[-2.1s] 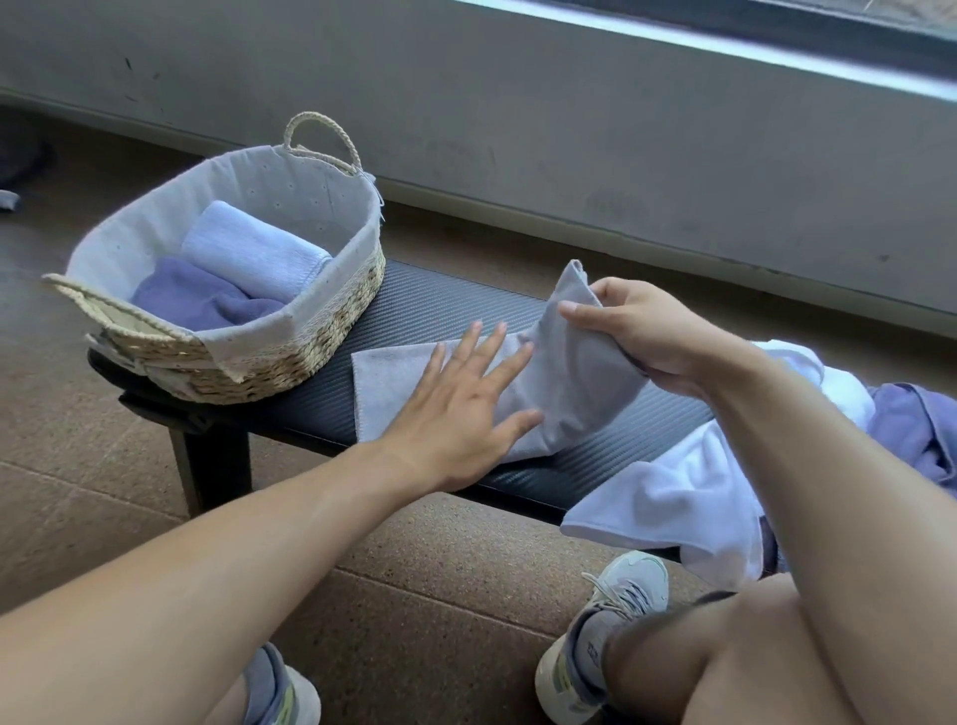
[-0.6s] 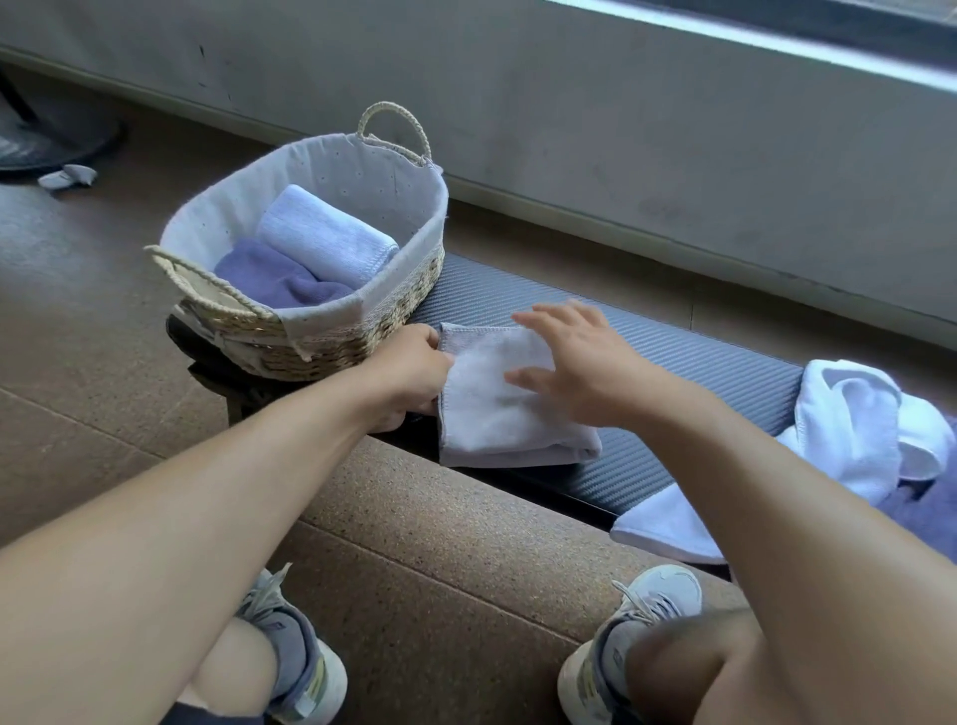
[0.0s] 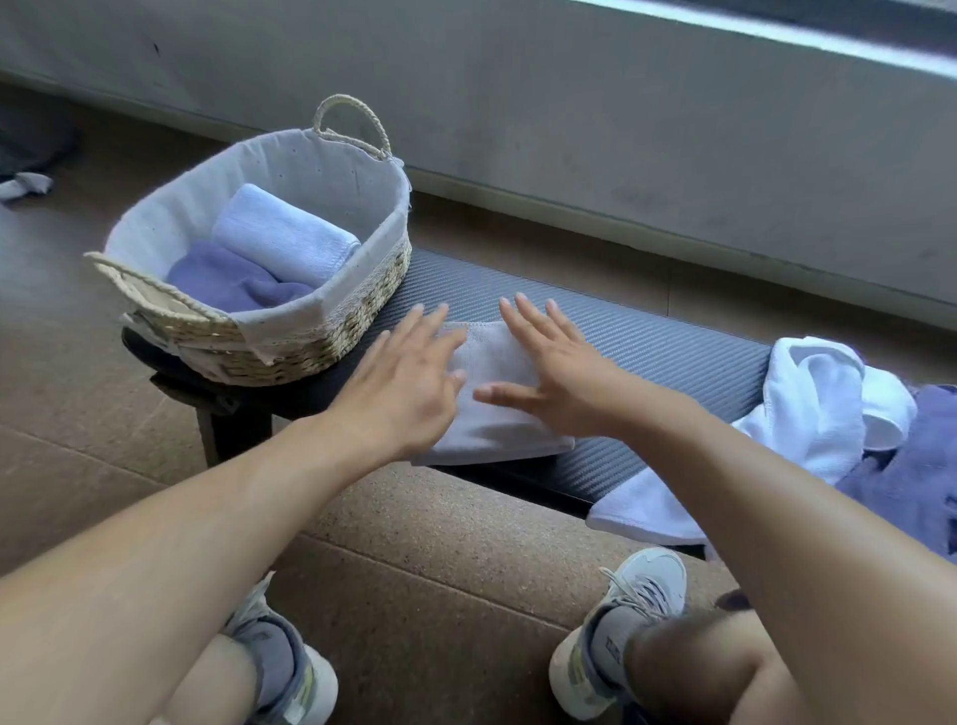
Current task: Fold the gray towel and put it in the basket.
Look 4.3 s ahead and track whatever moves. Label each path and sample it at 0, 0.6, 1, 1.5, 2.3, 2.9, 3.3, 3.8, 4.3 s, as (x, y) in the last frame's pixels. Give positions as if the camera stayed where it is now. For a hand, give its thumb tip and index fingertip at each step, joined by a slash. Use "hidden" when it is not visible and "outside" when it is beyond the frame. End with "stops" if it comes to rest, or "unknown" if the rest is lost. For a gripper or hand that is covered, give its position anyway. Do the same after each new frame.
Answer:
gray towel: (490, 401) (508, 393) (500, 414) (522, 327) (527, 315) (552, 355) (559, 383) (571, 374) (575, 381)
left hand: (470, 367)/(466, 317) (504, 340)/(433, 272) (495, 351)/(473, 351) (480, 287)/(499, 296) (544, 322)/(554, 300) (429, 294)/(436, 298) (495, 336)/(504, 277) (563, 377)/(539, 320) (565, 377)/(547, 321)
right hand: (473, 393)/(507, 300) (526, 375)/(543, 346) (540, 366)/(545, 331) (502, 339)/(498, 321) (531, 273)/(496, 308) (677, 285)/(667, 296) (652, 333)/(654, 355) (669, 287)/(663, 320) (610, 298)/(640, 323)

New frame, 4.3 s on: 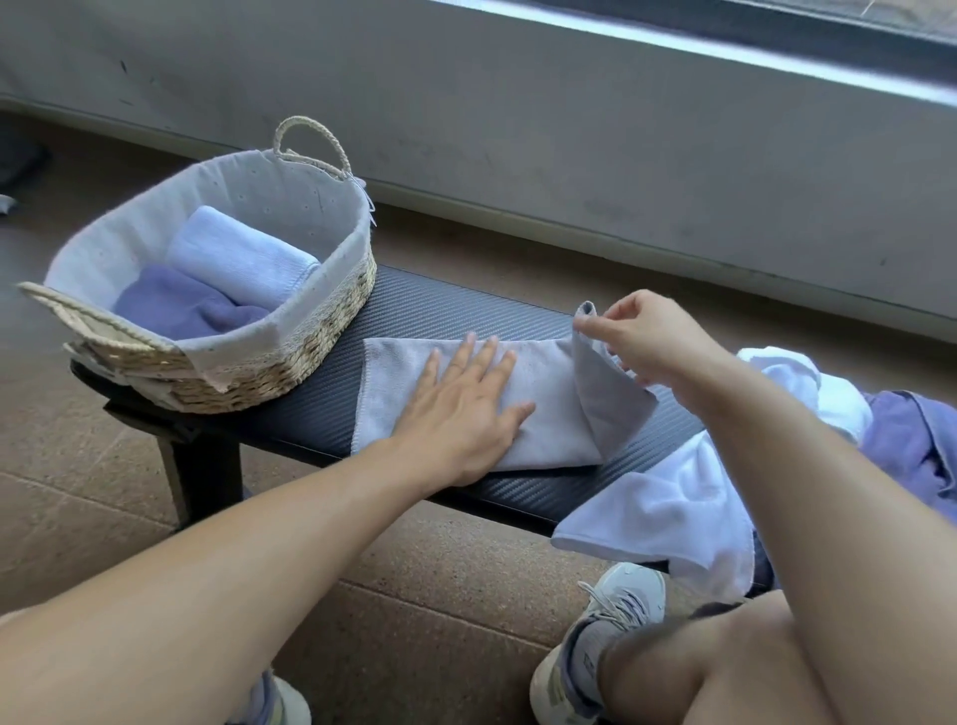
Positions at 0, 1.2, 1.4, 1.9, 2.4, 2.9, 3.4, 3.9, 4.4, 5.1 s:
gray towel: (538, 398) (506, 402) (460, 410) (454, 415) (456, 413) (538, 388) (532, 398) (546, 394) (546, 386) (474, 409)
left hand: (528, 395)/(510, 338) (445, 359)/(438, 323) (386, 355)/(401, 359) (390, 361)/(387, 364) (421, 348)/(399, 321) (503, 385)/(481, 333) (489, 404)/(449, 334) (527, 388)/(522, 314) (584, 416)/(569, 354) (409, 349)/(418, 365)
right hand: (569, 315)/(601, 339) (537, 344)/(555, 320) (465, 351)/(475, 328) (441, 356)/(446, 343) (417, 384)/(455, 366) (607, 321)/(606, 313) (612, 376)/(654, 382) (596, 333)/(615, 330) (610, 325)/(618, 313) (467, 337)/(475, 317)

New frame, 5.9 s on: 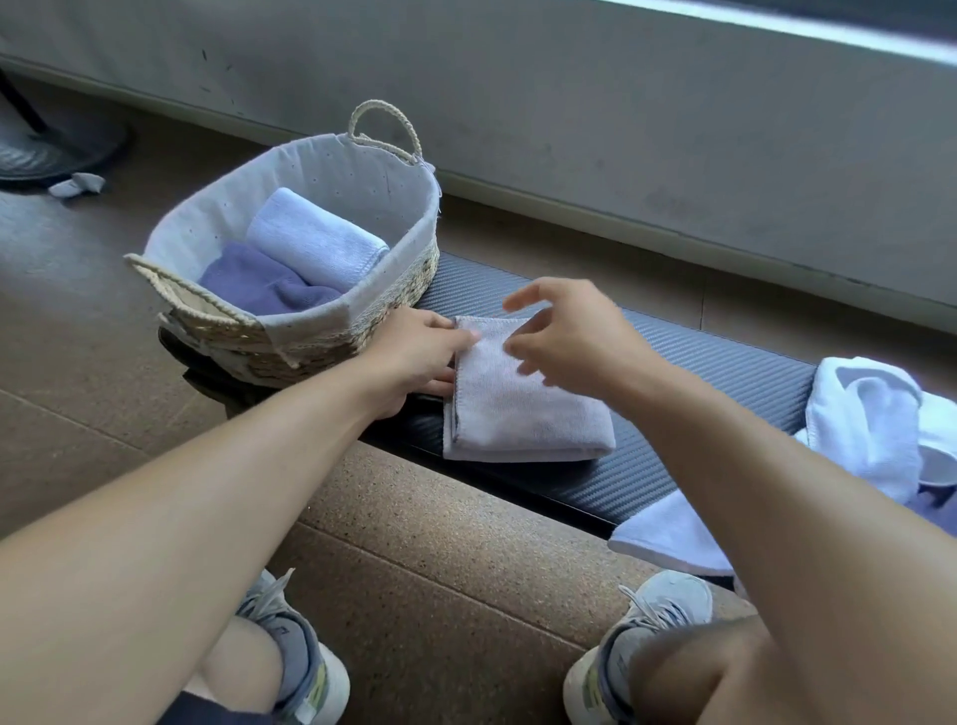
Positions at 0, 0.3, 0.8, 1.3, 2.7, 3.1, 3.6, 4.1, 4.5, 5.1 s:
gray towel: (516, 398) (511, 391) (504, 394) (522, 403) (529, 393) (537, 398) (562, 386) (532, 387) (518, 394) (534, 385)
left hand: (478, 335)/(468, 341) (468, 340)/(462, 324) (446, 338)/(457, 320) (508, 364)/(504, 311) (496, 376)/(469, 315) (521, 382)/(523, 333) (554, 400)/(546, 344) (506, 296)/(456, 278) (503, 337)/(487, 320) (490, 418)/(529, 318)
right hand: (514, 342)/(504, 304) (513, 427)/(511, 340) (484, 466)/(494, 336) (527, 354)/(529, 312) (584, 331)/(601, 312) (542, 384)/(573, 393) (586, 360)/(608, 343) (564, 375)/(550, 335) (521, 402)/(507, 382) (559, 423)/(558, 362)

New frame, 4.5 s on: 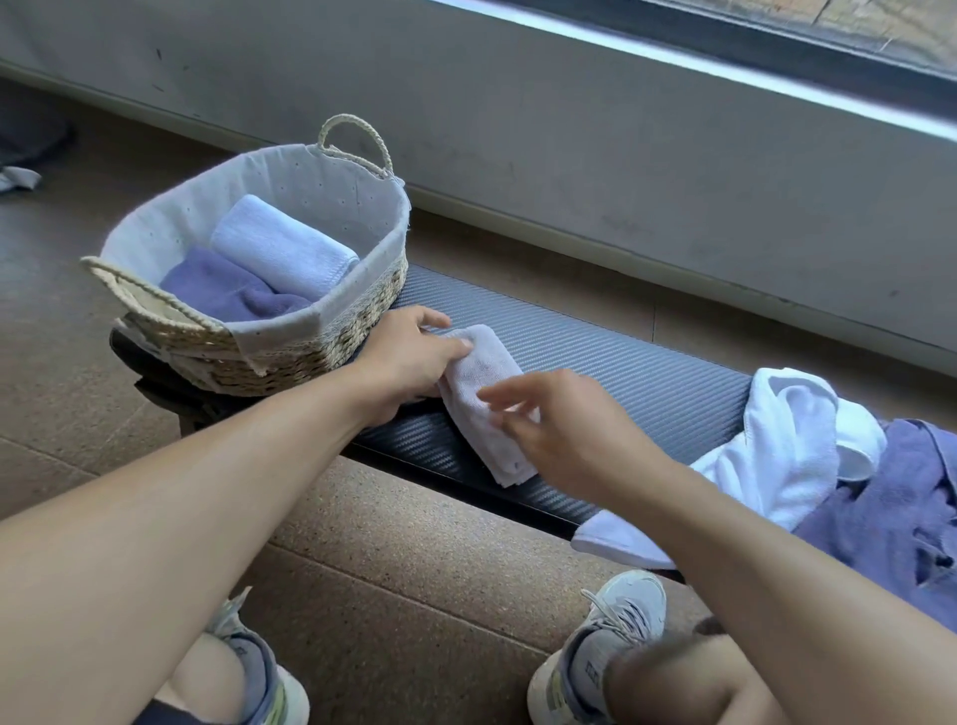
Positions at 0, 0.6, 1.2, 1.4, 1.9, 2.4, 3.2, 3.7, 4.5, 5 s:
gray towel: (486, 401) (501, 392) (503, 403) (517, 385) (503, 357) (511, 397) (506, 364) (501, 373) (502, 372) (491, 402)
left hand: (471, 346)/(456, 330) (459, 424)/(496, 328) (487, 442)/(474, 394) (507, 412)/(480, 394) (507, 381)/(499, 353) (525, 425)/(491, 339) (492, 349)/(501, 353) (476, 414)/(480, 362) (486, 372)/(536, 339) (474, 433)/(489, 347)
right hand: (489, 408)/(476, 389) (524, 428)/(523, 371) (524, 444)/(530, 404) (544, 406)/(546, 364) (552, 303)/(530, 353) (530, 319)/(529, 359) (527, 326)/(508, 350) (509, 395)/(511, 371) (477, 409)/(503, 377) (523, 410)/(491, 352)

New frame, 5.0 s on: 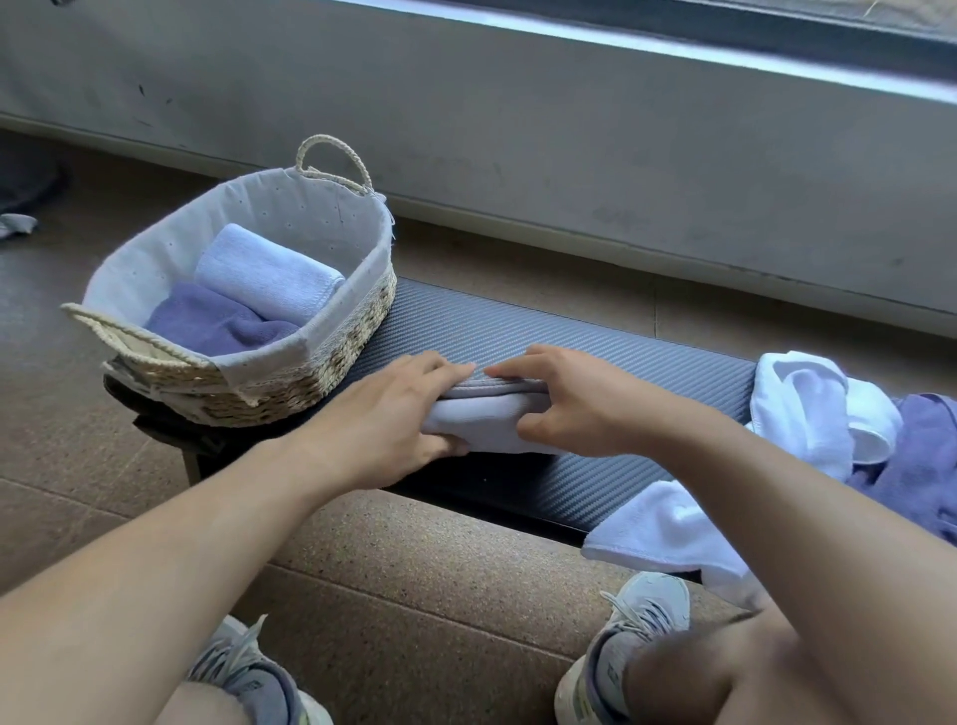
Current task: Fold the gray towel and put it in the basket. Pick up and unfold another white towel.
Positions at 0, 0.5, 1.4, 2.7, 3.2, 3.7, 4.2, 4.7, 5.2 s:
gray towel: (487, 414) (509, 403) (425, 376) (295, 227) (280, 233) (285, 236) (279, 233) (305, 236) (305, 236)
left hand: (472, 447)/(480, 358) (489, 369)/(497, 355) (384, 279)/(387, 302) (230, 295)/(198, 266) (234, 296)/(199, 267) (233, 297)/(200, 266) (226, 301)/(199, 268) (262, 294)/(240, 259) (485, 378)/(477, 330)
right hand: (520, 420)/(484, 362) (531, 399)/(510, 391) (451, 371)/(448, 401) (329, 217)/(329, 209) (305, 243)/(309, 240) (310, 240)/(311, 243) (312, 247)/(310, 239) (332, 161)/(285, 167) (551, 383)/(553, 357)

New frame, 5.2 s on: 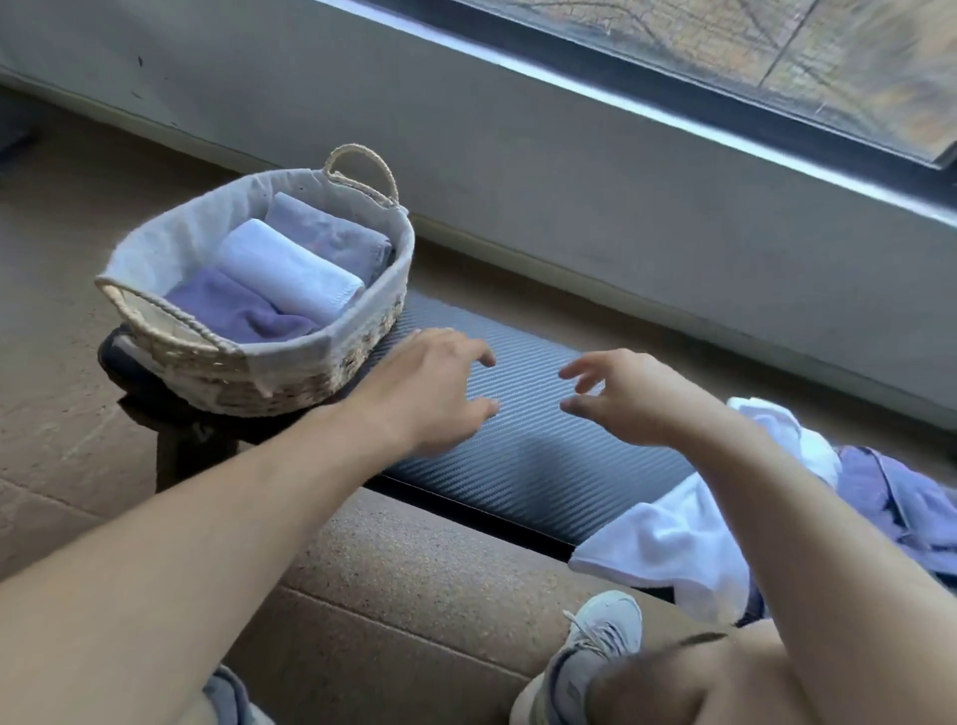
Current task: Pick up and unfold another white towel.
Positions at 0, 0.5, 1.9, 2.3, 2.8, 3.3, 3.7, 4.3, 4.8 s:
white towel: (688, 523) (709, 542) (569, 417) (547, 406) (560, 402) (556, 421) (541, 421) (542, 440) (530, 458)
left hand: (503, 394)/(496, 349) (574, 458)/(571, 423) (518, 437)/(513, 418) (485, 522)/(518, 406) (472, 412)/(465, 436) (487, 364)/(454, 385) (481, 341)/(480, 371) (495, 358)/(493, 368) (506, 378)/(509, 377)
right hand: (556, 405)/(557, 382) (639, 537)/(657, 524) (632, 407)/(635, 363) (641, 429)/(618, 425) (701, 369)/(678, 359) (620, 366)/(627, 360) (625, 403)/(640, 390) (539, 388)/(540, 342) (512, 396)/(525, 355)

